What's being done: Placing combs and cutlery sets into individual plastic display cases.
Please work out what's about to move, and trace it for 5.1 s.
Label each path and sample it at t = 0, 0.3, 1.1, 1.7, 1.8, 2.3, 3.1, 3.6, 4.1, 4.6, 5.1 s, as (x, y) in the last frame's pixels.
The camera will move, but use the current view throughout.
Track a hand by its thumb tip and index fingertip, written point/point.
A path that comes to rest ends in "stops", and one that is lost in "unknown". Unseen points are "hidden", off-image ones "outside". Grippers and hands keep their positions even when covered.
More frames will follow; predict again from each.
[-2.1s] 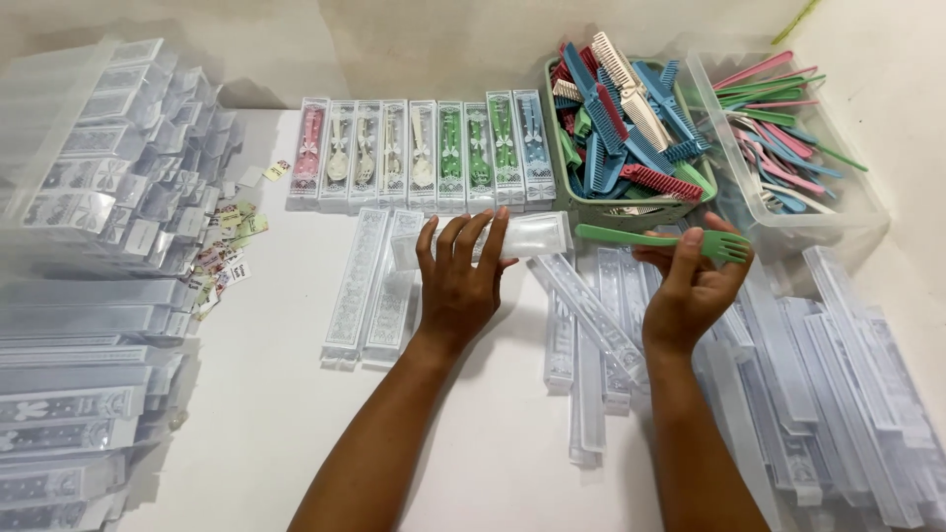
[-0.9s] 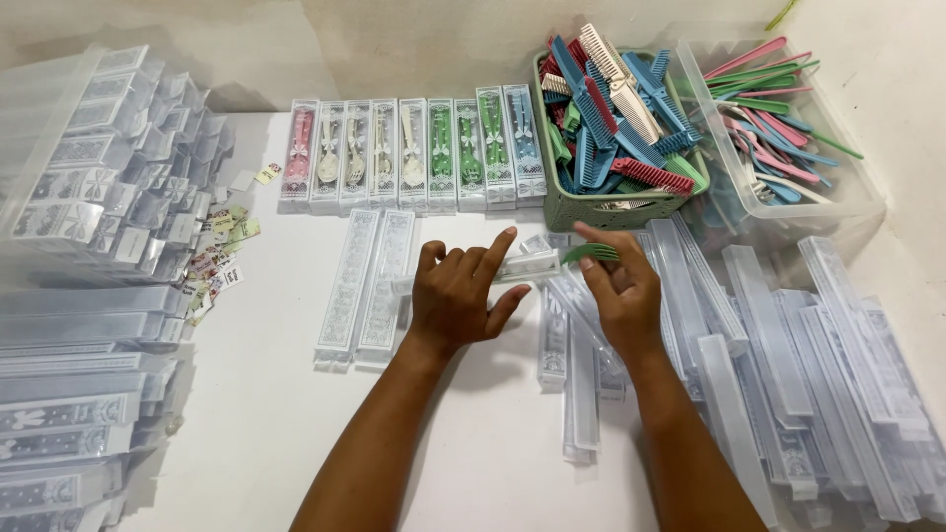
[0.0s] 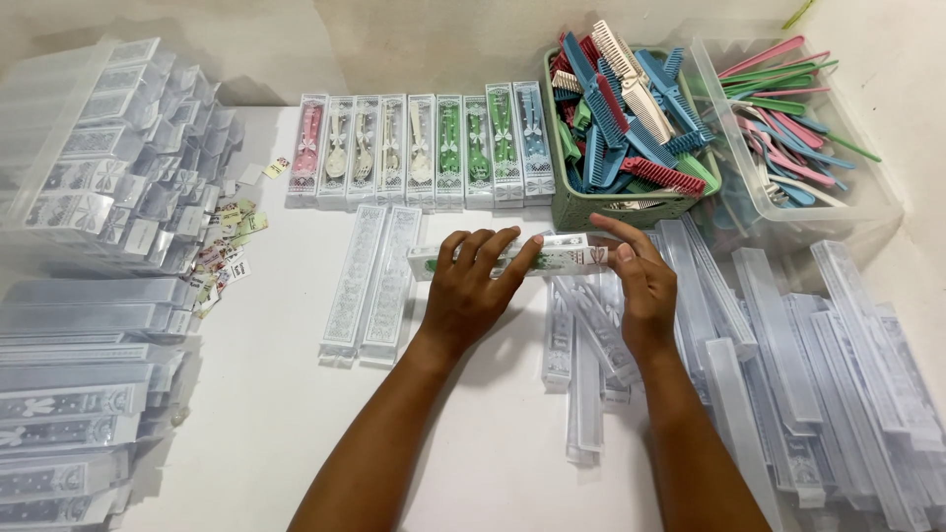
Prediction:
green plastic spoon: hidden hidden hidden (907, 38) (863, 62) (669, 219) (671, 238) (615, 240) (520, 254) (511, 255) (527, 251)
left hand: (521, 264)/(535, 235) (525, 261)/(534, 233) (517, 259)/(521, 224) (511, 252)/(522, 218) (513, 252)/(518, 214) (510, 257)/(523, 221) (512, 257)/(521, 221) (513, 255)/(528, 226) stops
right hand: (620, 248)/(588, 234) (620, 239)/(596, 246) (769, 131)/(773, 101) (881, 107)/(887, 71) (826, 122)/(835, 89) (659, 224)/(634, 221) (676, 228)/(672, 226) (655, 231)/(663, 217) (598, 243)/(603, 240) (568, 260)/(569, 241) (574, 254)/(583, 235)

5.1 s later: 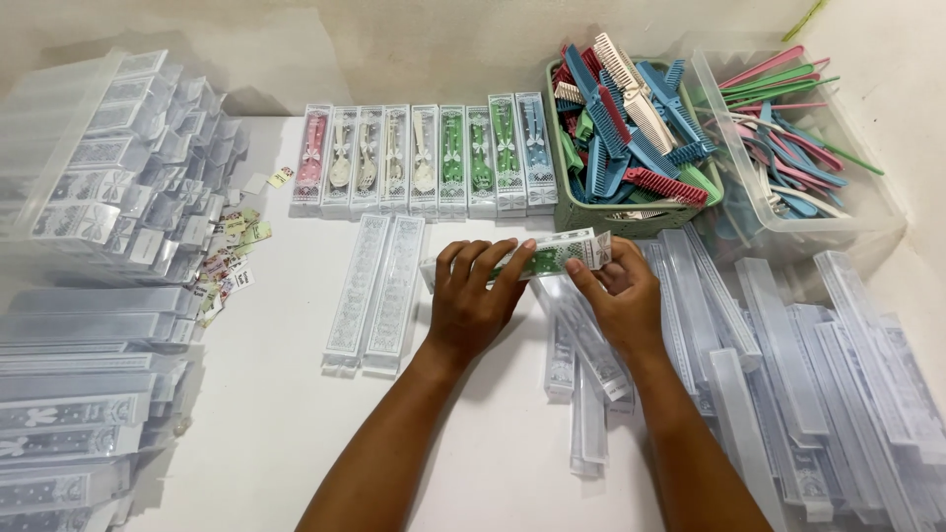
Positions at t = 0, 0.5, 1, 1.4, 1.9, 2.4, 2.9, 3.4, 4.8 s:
green plastic spoon: (528, 262) (526, 262) (524, 258) (521, 257) (520, 260) (518, 260) (507, 254) (512, 258) (512, 262)
green chopstick: hidden hidden hidden hidden (777, 103) (817, 177) (650, 254) (608, 253) (567, 249)
left hand: (528, 272)/(528, 241) (528, 270)/(530, 239) (522, 267)/(524, 235) (522, 265)/(522, 235) (524, 269)/(523, 238) (520, 267)/(520, 236) (509, 261)/(508, 232) (510, 262)/(518, 237) (515, 264)/(519, 234)
right hand: (574, 264)/(583, 246) (593, 260)/(583, 250) (821, 87)/(826, 70) (790, 114)/(783, 85) (785, 114)/(802, 93) (889, 181)/(887, 167) (636, 247)/(640, 234) (641, 267)/(600, 249) (637, 249)/(647, 239)

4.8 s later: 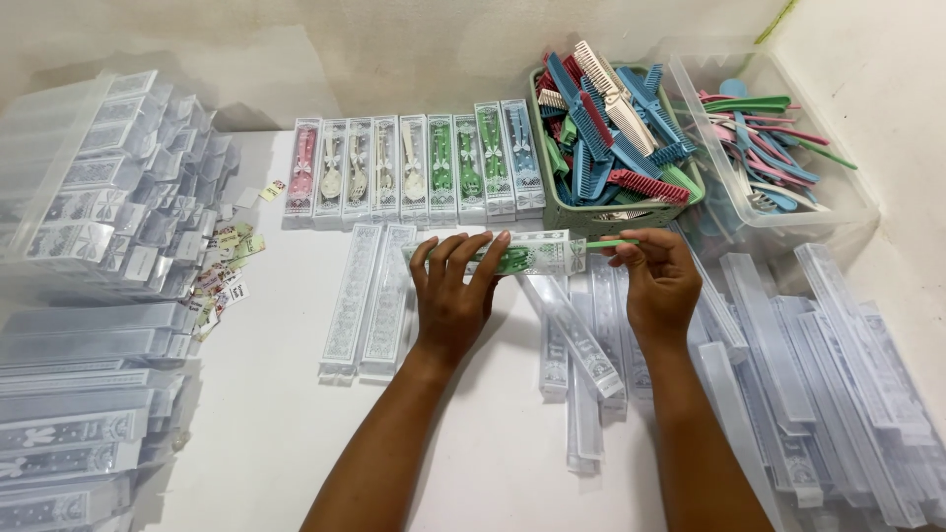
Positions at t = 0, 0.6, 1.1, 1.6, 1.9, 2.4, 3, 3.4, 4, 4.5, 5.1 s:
clear plastic display case: (492, 256) (493, 255) (514, 263) (504, 252) stops
green plastic spoon: (500, 262) (499, 257) (521, 267) (506, 258) stops
green chopstick: (804, 143) (804, 143) (804, 143) (804, 143) hidden hidden hidden hidden hidden (801, 106) (676, 221)
left hand: (503, 265)/(505, 234) (504, 266)/(502, 232) (528, 280)/(506, 242) (511, 266)/(500, 235) stops
right hand: (621, 246)/(630, 236) (606, 249)/(577, 234) (540, 271)/(565, 247) (667, 178)/(676, 159) (805, 132)/(820, 129) (831, 146)/(832, 143) (824, 139)/(836, 125) (815, 153)/(830, 121) (799, 174)/(829, 164) (774, 125)/(766, 134) (653, 220)/(658, 214)

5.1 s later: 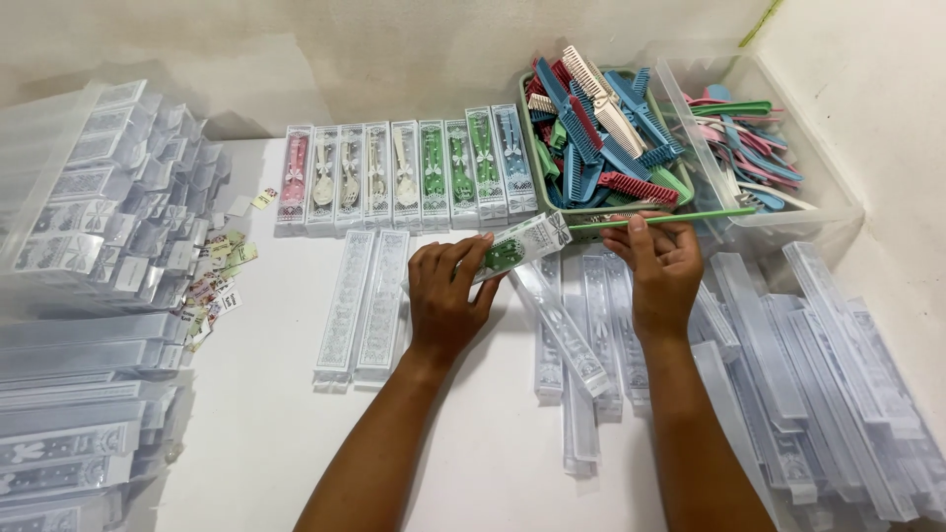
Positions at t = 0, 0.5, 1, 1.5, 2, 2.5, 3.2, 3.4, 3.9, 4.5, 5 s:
clear plastic display case: (492, 256) (492, 256) (489, 259) (491, 263) (491, 263) (487, 264) (478, 260) (478, 258) (474, 260) (470, 199) (440, 150)
green plastic spoon: (495, 259) (495, 259) (492, 263) (496, 267) (496, 268) (490, 268) (484, 266) (483, 265) (478, 264) (472, 204) (441, 156)
green chopstick: (661, 220) (657, 232) (592, 245) (581, 235) (553, 243) hidden hidden hidden hidden hidden hidden
left hand: (499, 271)/(487, 235) (500, 271)/(488, 235) (502, 274)/(492, 240) (506, 278)/(500, 243) (505, 279)/(499, 244) (502, 278)/(498, 245) (495, 271)/(492, 240) (494, 270)/(492, 238) (497, 271)/(496, 237) (515, 284)/(493, 242) (454, 225)/(445, 197)
right hand: (639, 220)/(644, 214) (657, 226)/(643, 224) (575, 247)/(579, 226) (605, 234)/(625, 221) (606, 233)/(627, 221) (600, 244)/(570, 238) (564, 252)/(572, 234) (565, 249)/(581, 228) (559, 265)/(554, 240) (530, 273)/(524, 259) (539, 260)/(543, 250)

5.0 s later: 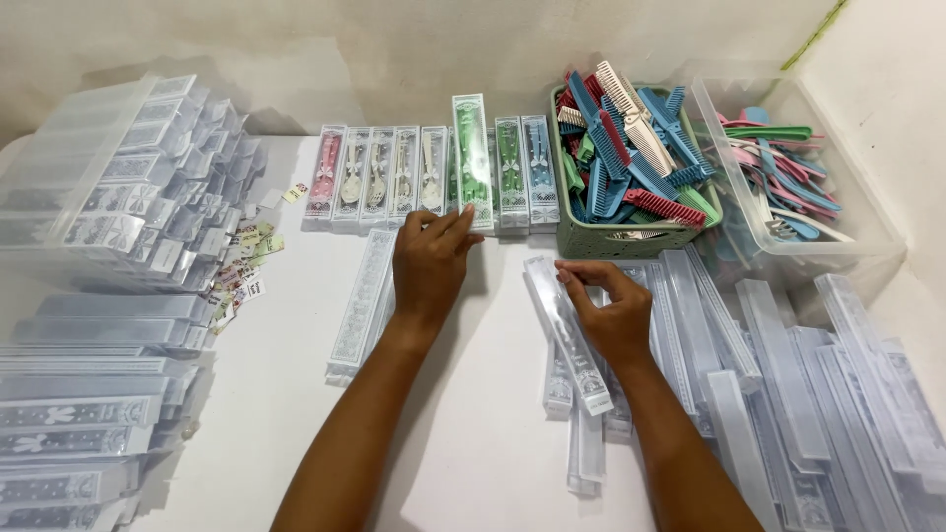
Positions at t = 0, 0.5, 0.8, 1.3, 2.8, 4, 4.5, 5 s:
clear plastic display case: (390, 303) (390, 303) (390, 303) (390, 303) (502, 256) (474, 293) (474, 286) (473, 279)
left hand: (480, 236)/(473, 207) (492, 228)/(482, 198) (494, 233)/(480, 199) (436, 235)/(424, 224) (466, 268)/(395, 233) (510, 297)/(530, 281) (521, 297)/(522, 268) (518, 296)/(515, 257)
right hand: (563, 276)/(567, 266) (563, 279)/(567, 269) (565, 277)/(570, 268) (572, 273)/(576, 265) (569, 283)/(568, 252) (565, 288)/(556, 285) (564, 290)/(555, 274) (810, 124)/(808, 134)

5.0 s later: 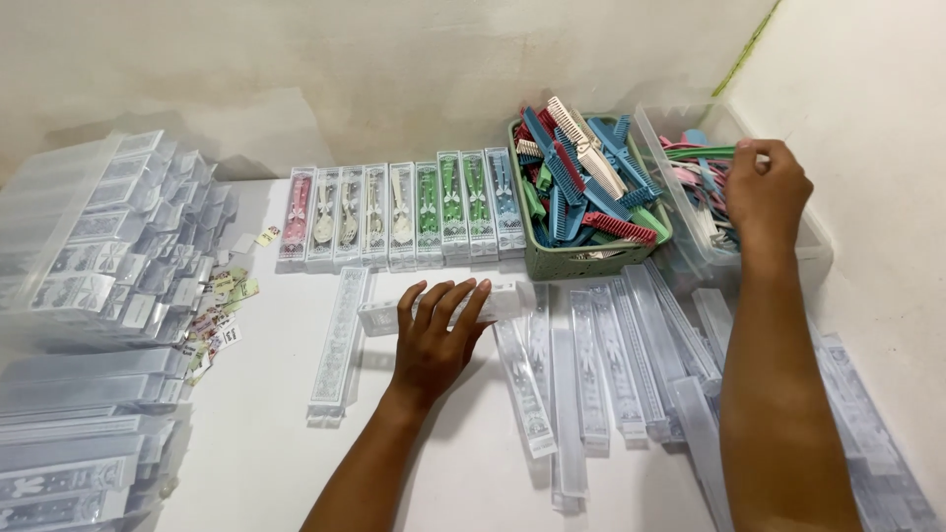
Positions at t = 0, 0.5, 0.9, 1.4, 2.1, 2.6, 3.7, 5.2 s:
white plastic fork: hidden (728, 186) (766, 138) (573, 285) (584, 281) (573, 296) (479, 304) (482, 311)
left hand: (491, 318)/(485, 282) (492, 319)/(485, 283) (488, 318)/(484, 283) (477, 307)/(464, 272) (483, 312)/(470, 276) (487, 322)/(478, 282) (492, 321)/(483, 280) (498, 329)/(498, 294)
right hand: (744, 144)/(743, 153) (748, 198)/(735, 205) (770, 146)/(759, 155) (572, 284)/(566, 280) (580, 280)/(578, 271) (571, 298)/(574, 286) (542, 296)/(546, 289) (548, 309)/(533, 290)

